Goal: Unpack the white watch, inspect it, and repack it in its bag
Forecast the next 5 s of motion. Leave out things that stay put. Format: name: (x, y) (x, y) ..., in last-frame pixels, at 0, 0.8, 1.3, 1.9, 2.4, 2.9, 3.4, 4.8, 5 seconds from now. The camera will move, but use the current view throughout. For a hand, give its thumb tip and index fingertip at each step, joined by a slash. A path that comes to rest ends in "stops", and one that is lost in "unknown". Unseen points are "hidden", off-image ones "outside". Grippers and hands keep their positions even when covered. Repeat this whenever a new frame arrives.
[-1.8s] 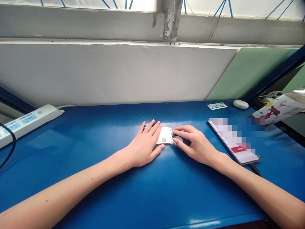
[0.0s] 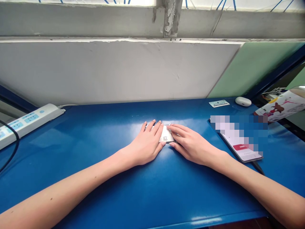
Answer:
clear plastic bag with white label: (165, 134) (166, 134) (167, 133) (169, 135) (169, 132) (177, 128) (174, 139) (170, 139) (171, 139)
white wristwatch: hidden hidden hidden hidden hidden (179, 125) (175, 135) (171, 136) (171, 136)
left hand: (165, 142)/(164, 126) (165, 142)/(165, 127) (165, 142)/(164, 126) (165, 143)/(168, 130) (164, 141)/(168, 125) (165, 143)/(167, 128) (165, 145)/(166, 119) (159, 133)/(163, 130) (155, 127)/(159, 127)
right hand: (171, 145)/(166, 140) (175, 138)/(166, 139) (178, 132)/(170, 129) (179, 133)/(170, 126) (181, 127)/(176, 125) (191, 117)/(188, 121) (181, 122)/(176, 125) (177, 153)/(169, 126) (176, 153)/(169, 126)

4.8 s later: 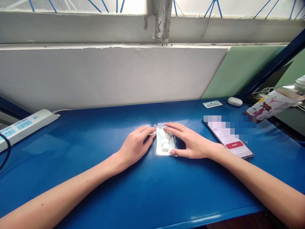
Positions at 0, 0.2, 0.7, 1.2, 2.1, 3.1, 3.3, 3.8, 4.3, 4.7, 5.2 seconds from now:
clear plastic bag with white label: (165, 141) (166, 141) (165, 141) (166, 139) (165, 140) (165, 139) (165, 138) (161, 136) stops
left hand: (154, 135)/(157, 133) (150, 130)/(154, 129) (147, 133)/(151, 130) (149, 134)/(152, 131) (163, 157)/(160, 124) (162, 156)/(159, 127) (160, 152)/(159, 125) (159, 145)/(156, 128) (157, 150)/(154, 128) stops
right hand: (171, 155)/(163, 129) (171, 155)/(164, 129) (171, 155)/(163, 129) (171, 152)/(165, 128) (172, 153)/(164, 126) (173, 149)/(167, 123) (173, 147)/(167, 124) (176, 137)/(169, 133) (173, 145)/(168, 126) (173, 144)/(169, 125) (173, 142)/(169, 124)

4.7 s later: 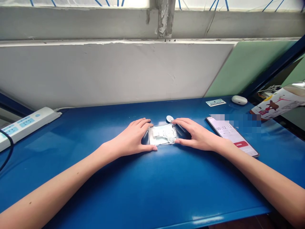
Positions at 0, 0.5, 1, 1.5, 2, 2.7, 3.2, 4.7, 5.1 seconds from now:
clear plastic bag with white label: (163, 135) (163, 135) (164, 130) (166, 128) (165, 134) (163, 136) (163, 136) (163, 138) (161, 137)
left hand: (158, 150)/(154, 127) (158, 149)/(154, 126) (155, 135)/(156, 128) (154, 127)/(157, 122) (158, 144)/(159, 125) (158, 151)/(158, 128) (159, 146)/(159, 126) (159, 145)/(159, 130) (157, 145)/(157, 128)
right hand: (176, 143)/(171, 123) (175, 141)/(171, 123) (180, 131)/(171, 128) (181, 125)/(176, 127) (177, 127)/(173, 128) (176, 146)/(170, 124) (174, 146)/(168, 127) (177, 135)/(164, 127) (182, 131)/(171, 129)

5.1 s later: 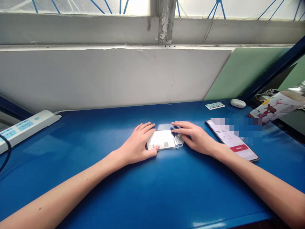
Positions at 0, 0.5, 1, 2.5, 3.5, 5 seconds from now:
white wristwatch: hidden hidden (178, 139) (180, 135) (188, 116) (175, 112)
left hand: (158, 148)/(158, 131) (162, 152)/(159, 131) (161, 149)/(162, 130) (160, 148)/(159, 131) (161, 146)/(158, 131) (164, 129)/(169, 140)
right hand: (182, 134)/(171, 132) (175, 139)/(169, 130) (173, 143)/(171, 137) (180, 141)/(175, 135) (193, 117)/(186, 113) (164, 111)/(163, 103)

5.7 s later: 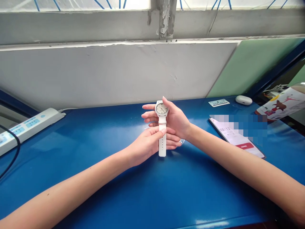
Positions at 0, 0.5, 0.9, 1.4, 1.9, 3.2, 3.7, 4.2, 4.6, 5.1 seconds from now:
white wristwatch: (162, 115) (162, 117) (162, 116) (161, 116) (161, 116) (162, 113) (163, 110) (163, 109) (165, 104) (156, 113)
left hand: (172, 129)/(178, 134) (172, 130)/(177, 137) (169, 129)/(176, 135) (166, 128)/(173, 133) (167, 128)/(177, 137) (169, 131)/(179, 137) (169, 127)/(175, 132) (165, 123)/(172, 130) (165, 121)/(168, 119) (167, 127)/(169, 129)
right hand: (162, 96)/(145, 107) (163, 97)/(146, 110) (163, 97)/(145, 108) (161, 101)/(145, 109) (162, 99)/(145, 111) (155, 107)/(145, 109) (157, 106)/(147, 105) (158, 107)/(150, 100) (166, 96)/(158, 95) (155, 109)/(152, 110)

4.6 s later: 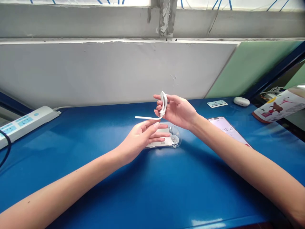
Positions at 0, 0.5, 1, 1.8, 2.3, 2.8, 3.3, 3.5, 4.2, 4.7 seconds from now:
white wristwatch: (163, 105) (154, 114) (160, 119) (158, 117) (169, 132) (175, 133) (181, 129) (184, 129) (176, 136) (176, 138)
left hand: (163, 122)/(166, 120) (165, 128)/(167, 130) (171, 132)/(173, 141) (166, 126)/(172, 133) (159, 137)/(165, 128) (164, 143)/(171, 128) (164, 148)/(164, 129) (164, 149)/(161, 127) (164, 149)/(163, 129) (163, 148)/(162, 130)
right hand: (165, 96)/(156, 95) (153, 110)/(150, 111) (161, 91)/(142, 108) (157, 93)/(142, 107) (174, 135)/(169, 129) (178, 134)/(173, 131) (186, 128)/(182, 127) (190, 127)/(185, 127) (178, 135)/(172, 131) (182, 134)/(180, 130)

